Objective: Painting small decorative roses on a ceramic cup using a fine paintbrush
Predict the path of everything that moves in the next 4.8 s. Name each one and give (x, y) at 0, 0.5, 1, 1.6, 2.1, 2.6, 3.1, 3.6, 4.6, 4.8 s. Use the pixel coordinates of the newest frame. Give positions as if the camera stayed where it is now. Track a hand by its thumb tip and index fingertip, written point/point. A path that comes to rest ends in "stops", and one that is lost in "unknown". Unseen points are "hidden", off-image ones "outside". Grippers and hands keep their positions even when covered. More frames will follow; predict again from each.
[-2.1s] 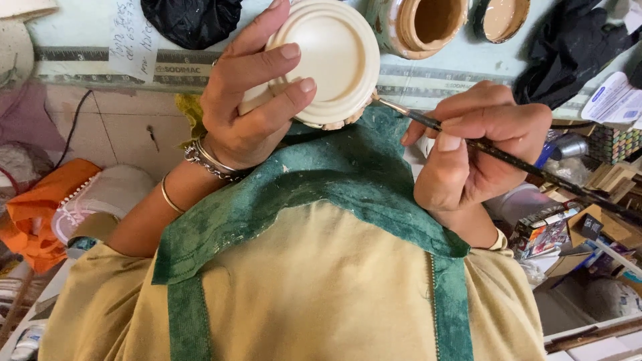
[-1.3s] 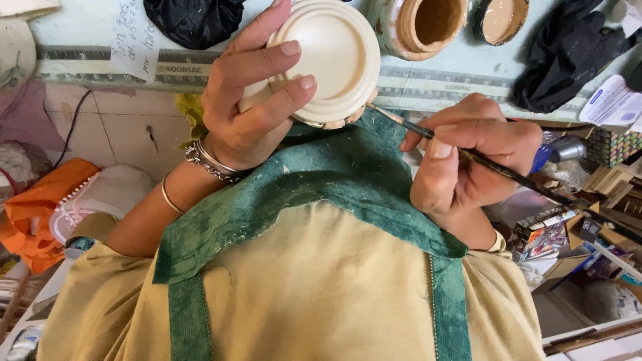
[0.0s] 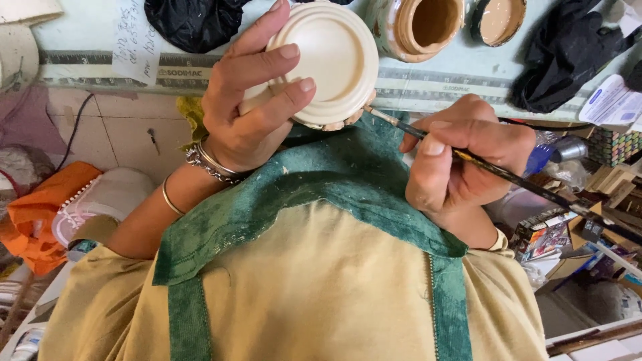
cream ceramic cup with roses: (322, 66) (324, 64) (324, 65) (324, 63) (342, 71) (322, 76) (310, 41) (307, 52) stops
fine dark-handled paintbrush: (502, 172) (510, 165) (517, 140) (521, 144) (558, 148) (545, 114) (513, 221) (490, 220) (491, 214) (492, 215)
left hand: (306, 81)/(305, 82) (304, 78)/(306, 81) (300, 80)/(306, 84) (305, 75)/(302, 78) (325, 86)/(301, 43) (330, 111)/(277, 56) (307, 73)/(267, 58) (310, 77)/(265, 66) (309, 70)/(267, 62) (303, 66)/(270, 64)
right hand: (433, 137)/(429, 133) (446, 129)/(437, 124) (459, 102)/(441, 104) (468, 107)/(449, 102) (526, 100)/(523, 93) (513, 84)/(508, 70) (450, 177)/(446, 172) (409, 170)/(410, 164) (408, 166)/(409, 161) (411, 171)/(411, 163)

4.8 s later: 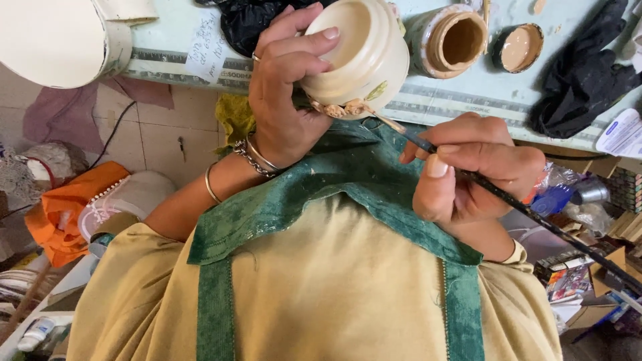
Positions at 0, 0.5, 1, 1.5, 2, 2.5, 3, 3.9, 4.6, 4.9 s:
fine dark-handled paintbrush: (508, 199) (511, 196) (513, 202) (511, 204) (498, 208) (488, 210) (494, 202) (501, 203) (477, 203) (471, 203)
left hand: (346, 71)/(322, 65) (363, 81)/(326, 60) (375, 93)/(332, 56) (374, 83)/(335, 56) (374, 80)/(337, 55) (368, 73)/(337, 55) (369, 74)/(336, 55) (358, 73)/(339, 61) (353, 78)/(351, 71) (349, 83)/(359, 76)
right hand: (437, 156)/(435, 155) (441, 149)/(443, 155) (447, 184)/(451, 154) (442, 144)/(430, 159) (435, 152)/(437, 160) (424, 158)/(431, 161) (431, 157)/(443, 166) (423, 144)/(428, 155) (413, 162)/(416, 165) (407, 158)/(417, 155)

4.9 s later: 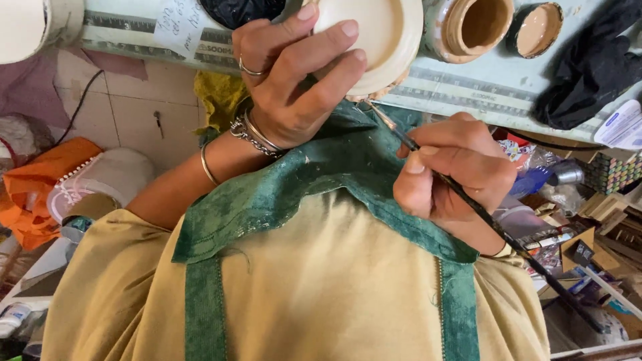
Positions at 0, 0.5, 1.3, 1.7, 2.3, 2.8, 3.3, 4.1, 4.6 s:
fine dark-handled paintbrush: (481, 213) (482, 209) (493, 213) (601, 155) (600, 147) (565, 123) (456, 189) (449, 193) (459, 197)
left hand: (350, 69)/(361, 60) (353, 67)/(365, 59) (360, 63)/(365, 57) (338, 55)/(363, 55) (334, 52)/(361, 54) (342, 46)/(360, 50) (341, 47)/(360, 47) (347, 56)/(360, 52) (345, 49)/(362, 49)
right hand: (413, 159)/(423, 155) (410, 154)/(418, 150) (422, 157)/(421, 159) (588, 111)/(572, 112) (583, 104)/(583, 104) (557, 114)/(566, 103) (412, 162)/(417, 152) (404, 159)/(405, 153) (411, 158)/(413, 154)

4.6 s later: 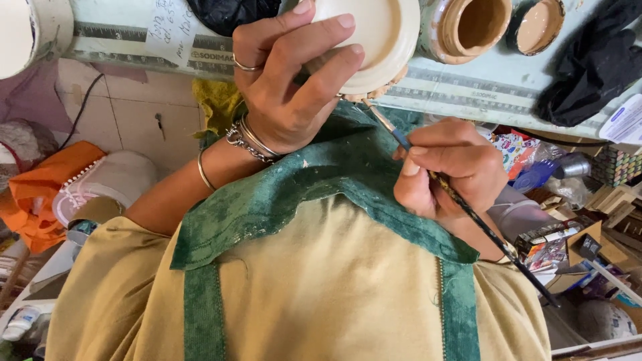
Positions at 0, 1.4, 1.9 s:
fine dark-handled paintbrush: (458, 200) (493, 206) (540, 206)
left hand: (338, 53)/(355, 52) (339, 35)/(348, 44) (369, 98)/outside
right hand: (409, 161)/(411, 156) (464, 200)/(478, 181) (526, 200)/(551, 175)

